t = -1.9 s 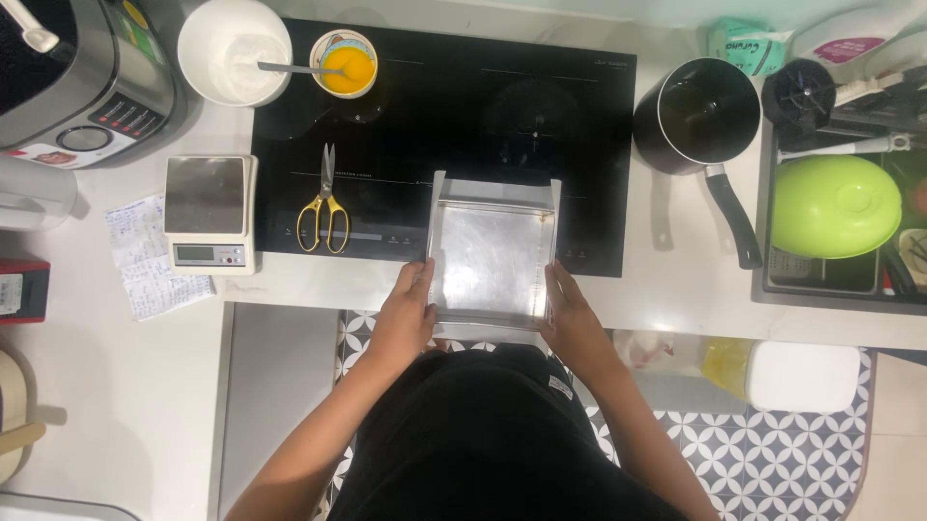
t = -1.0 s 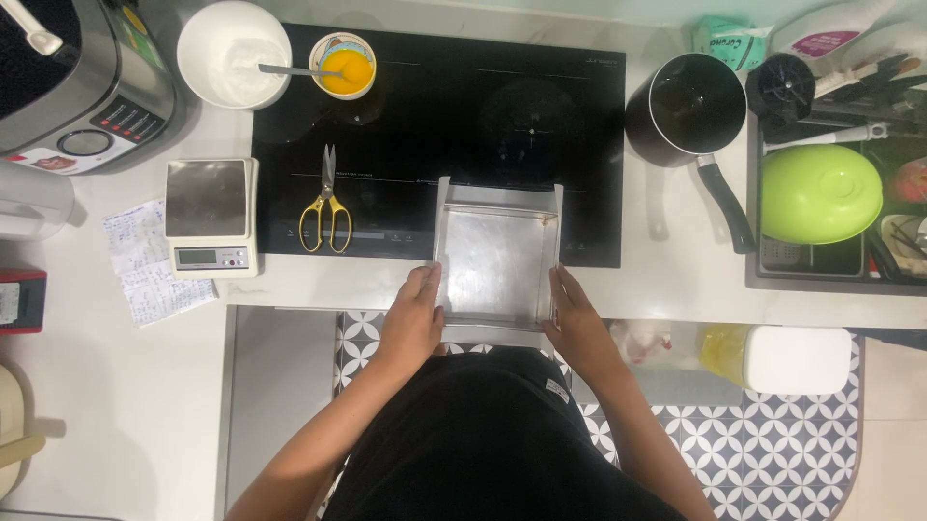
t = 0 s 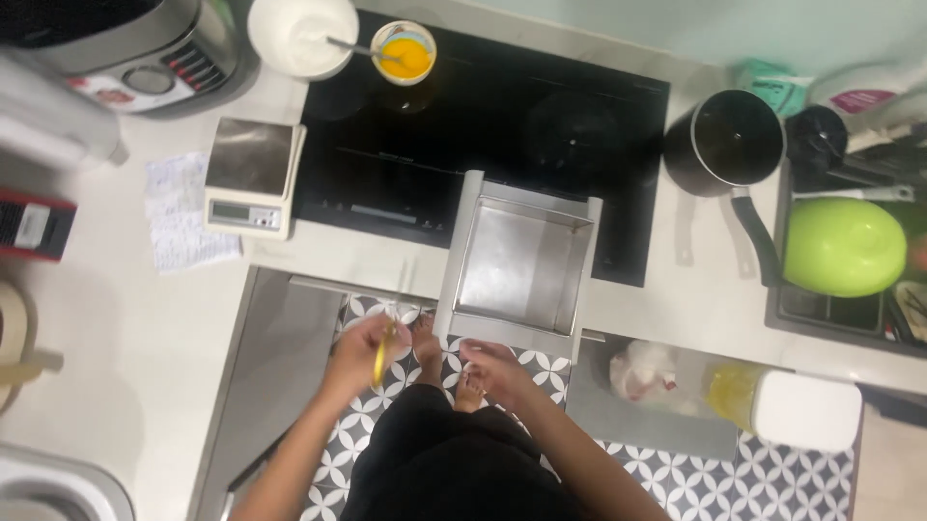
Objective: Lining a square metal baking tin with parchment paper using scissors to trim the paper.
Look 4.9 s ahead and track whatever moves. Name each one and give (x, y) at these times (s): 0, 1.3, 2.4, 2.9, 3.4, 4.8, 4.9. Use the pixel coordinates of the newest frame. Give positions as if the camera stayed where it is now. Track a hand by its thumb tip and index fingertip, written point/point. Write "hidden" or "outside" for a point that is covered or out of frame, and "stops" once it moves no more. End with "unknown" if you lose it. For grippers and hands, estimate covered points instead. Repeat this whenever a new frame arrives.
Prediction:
parchment paper sheet: (520, 266) (522, 270) (507, 248) (503, 251) (500, 248) (491, 271) (493, 267)
yellow-handled scissors: (391, 327) (456, 378) (515, 383) (537, 373) (534, 369) (325, 222) (325, 222)
left hand: (403, 343)/(402, 334) (467, 391)/(465, 371) (530, 394)/(522, 383) (546, 388)/(546, 373) (547, 382)/(542, 368) (394, 310)/(363, 263) (420, 349)/(384, 284)
right hand: (461, 350)/(456, 353) (465, 340)/(463, 342) (542, 332)/(539, 340) (548, 334)/(544, 343) (545, 333)/(540, 341) (574, 297)/(581, 296) (574, 293)/(580, 292)

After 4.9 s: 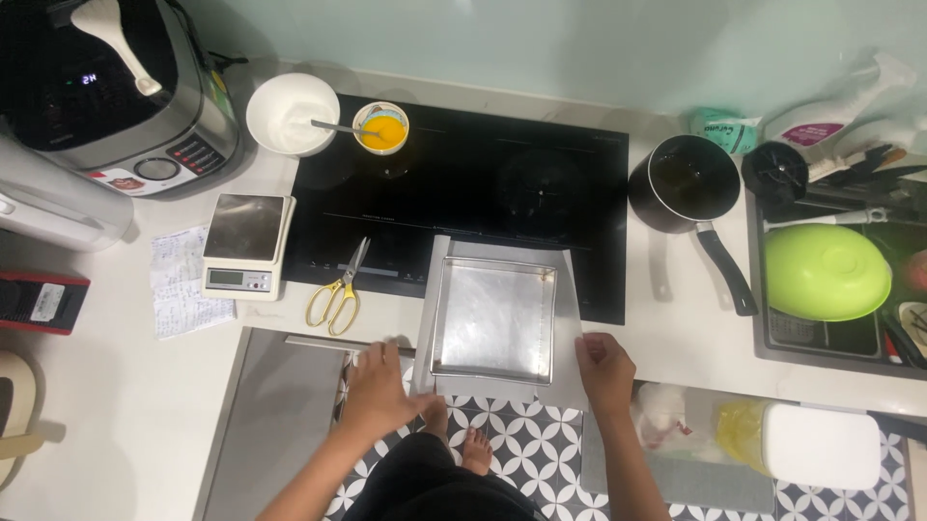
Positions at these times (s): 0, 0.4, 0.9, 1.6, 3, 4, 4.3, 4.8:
square metal baking tin: (495, 320) (495, 320) (489, 314) (511, 299) (515, 334) stops
parchment paper sheet: (500, 321) (488, 320) (488, 322) (489, 312) (495, 334) (518, 342) stops
yellow-handled scissors: (343, 288) (343, 288) (343, 288) (343, 288) (340, 320) (441, 443) stops
left hand: (431, 405)/(395, 341) (401, 312)/(397, 302) (428, 307)/(428, 310) (513, 256)/(515, 255) (343, 360)/(316, 320) (451, 459)/(450, 439) (455, 456)/(453, 433) (456, 454)/(455, 442)
right hand: (581, 343)/(587, 341) (574, 322)/(579, 322) (549, 324)/(554, 322) (480, 374)/(477, 359) (438, 451)/(432, 439) (456, 403)/(455, 406) stops

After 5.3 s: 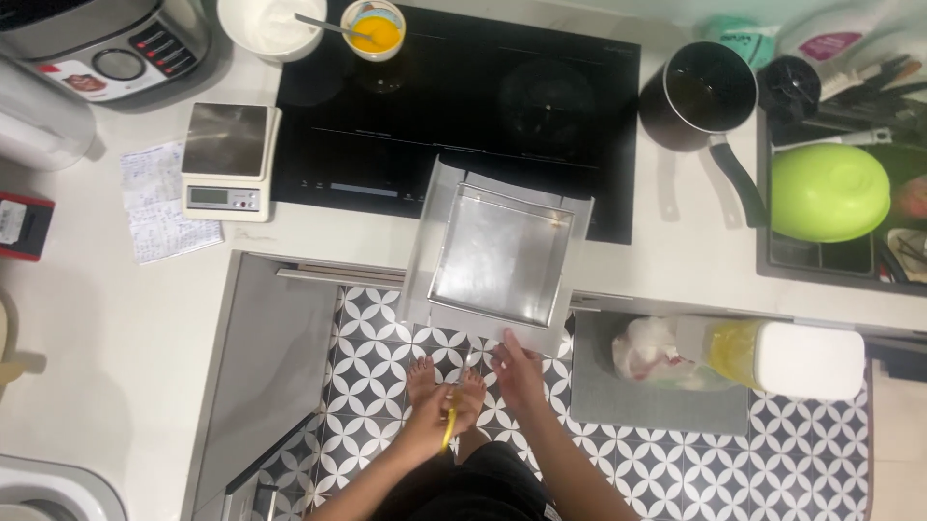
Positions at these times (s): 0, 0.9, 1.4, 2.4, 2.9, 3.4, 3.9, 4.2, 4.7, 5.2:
square metal baking tin: (501, 255) (501, 255) (501, 255) (450, 247) (458, 253) (486, 177) (451, 186) (467, 174) (460, 184) (460, 184)
parchment paper sheet: (497, 256) (494, 250) (495, 248) (433, 257) (433, 257) (409, 265) (126, 166) (174, 192) (326, 147) (441, 160)
yellow-handled scissors: (456, 397) (514, 375) (513, 374) (281, 185) (284, 181) stops
left hand: (470, 419)/(465, 401) (533, 390)/(527, 371) (533, 388)/(526, 378) (271, 216)/(252, 195) (268, 198)/(248, 174) (352, 231)/(346, 225) (92, 180)/(72, 158) (92, 138)/(93, 116) (156, 92)/(182, 92) (329, 176)/(338, 181)
right hand: (509, 334)/(508, 338) (534, 337)/(531, 339) (533, 336)/(532, 340) (486, 268)/(517, 257) (512, 273)/(524, 263) (534, 206)/(539, 194) (505, 190)/(515, 184) (499, 187)/(520, 165) (454, 161)/(461, 138) (556, 64)/(564, 68)

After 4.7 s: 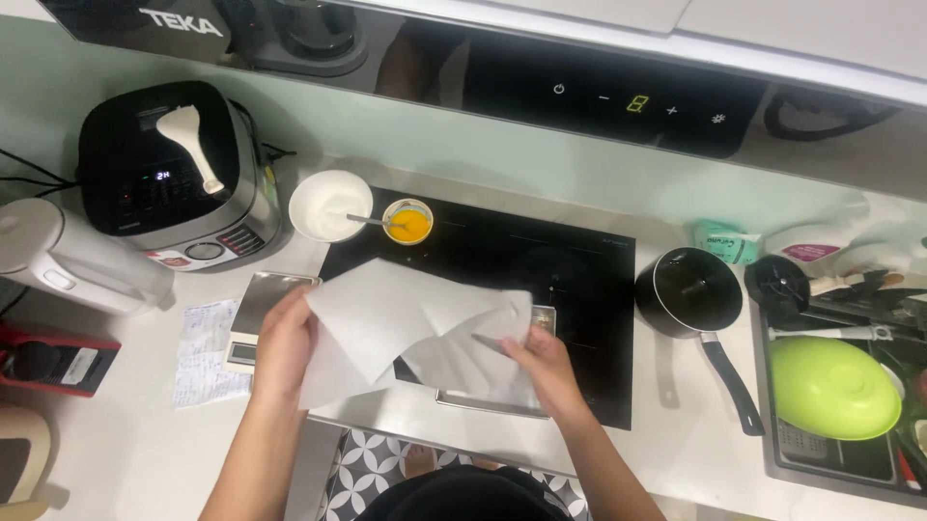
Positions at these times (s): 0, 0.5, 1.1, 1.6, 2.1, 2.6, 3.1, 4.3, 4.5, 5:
parchment paper sheet: (416, 333) (494, 341) (505, 355) (507, 352) (505, 352) (511, 357) (519, 363) (502, 354) (499, 352) (498, 344)
left hand: (317, 295)/(333, 295) (400, 344)/(406, 348) (425, 346)/(425, 352) (442, 301)/(438, 306) (453, 290)/(466, 273) (477, 297)/(486, 292) (475, 289)/(493, 285) (475, 289)/(484, 281) (477, 288)/(486, 279) (425, 397)/(452, 366)
right hand: (508, 346)/(513, 326) (590, 280)/(596, 282) (533, 289)/(545, 271) (545, 298)/(546, 291) (542, 313)/(538, 309) (544, 300)/(542, 295) (583, 338)/(581, 305) (479, 427)/(474, 374) (468, 421)/(463, 378) (465, 392)/(463, 375)

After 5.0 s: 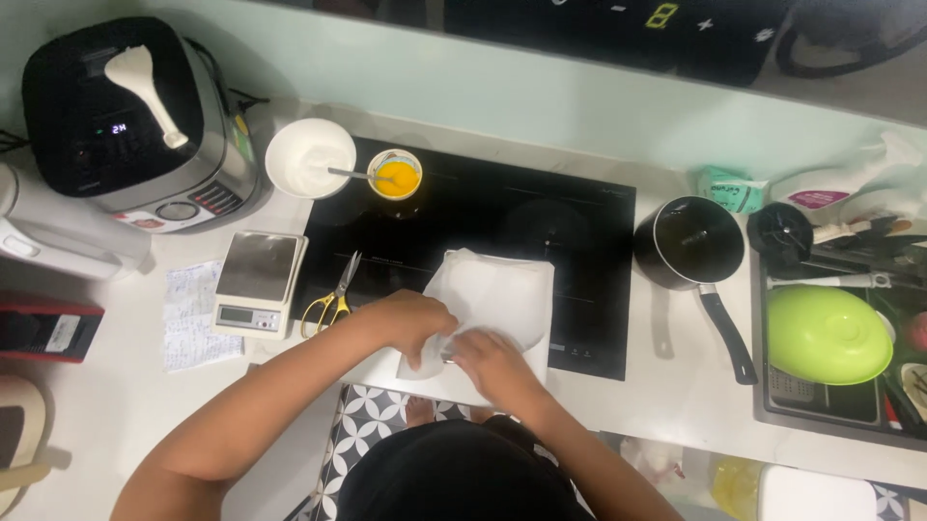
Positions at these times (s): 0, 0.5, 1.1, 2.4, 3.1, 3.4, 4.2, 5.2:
parchment paper sheet: (490, 314) (491, 312) (495, 307) (505, 302) (495, 304) (494, 314) (491, 326) (491, 318)
left hand: (413, 374)/(441, 339) (407, 351)/(435, 347) (434, 360)/(442, 351) (505, 337)/(491, 344) (500, 337)/(497, 343) (490, 345)/(472, 354) (457, 368)/(477, 296) (423, 332)/(445, 310)
right hand: (457, 363)/(454, 345) (460, 337)/(459, 336) (467, 362)/(468, 340) (557, 355)/(562, 353) (525, 363)/(524, 360) (510, 348)/(511, 339) (513, 355)/(503, 301) (543, 330)/(519, 288)

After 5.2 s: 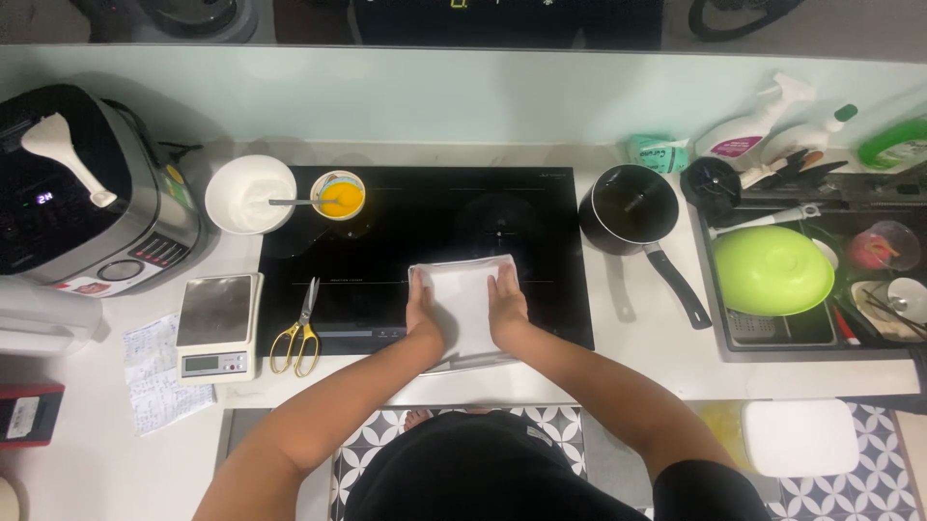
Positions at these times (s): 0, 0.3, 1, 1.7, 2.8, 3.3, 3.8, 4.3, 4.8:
square metal baking tin: (465, 311) (471, 309) (473, 308) (490, 295) (492, 266) stops
parchment paper sheet: (465, 310) (471, 307) (469, 305) (488, 292) (491, 264) stops
grey utensil drawer: hidden hidden hidden hidden (467, 399) (435, 404) (435, 423) (432, 418) (440, 402)
blue silicone utensil: hidden hidden hidden hidden hidden (424, 464) (424, 464) outside outside
left hand: (407, 340)/(425, 315) (422, 336)/(435, 309) (433, 356)/(437, 318) (447, 332)/(445, 312) (404, 426)/(413, 391) (423, 454)/(424, 436) (445, 453)/(450, 447) (448, 445)/(452, 433) (452, 466)/(442, 449)
right hand: (523, 314)/(492, 279) (519, 322)/(496, 277) (508, 322)/(489, 288) (541, 309)/(505, 280) (492, 422)/(498, 389) (504, 470)/(500, 452) (502, 511)/(499, 490) (505, 494)/(512, 478) (505, 437)/(512, 427)

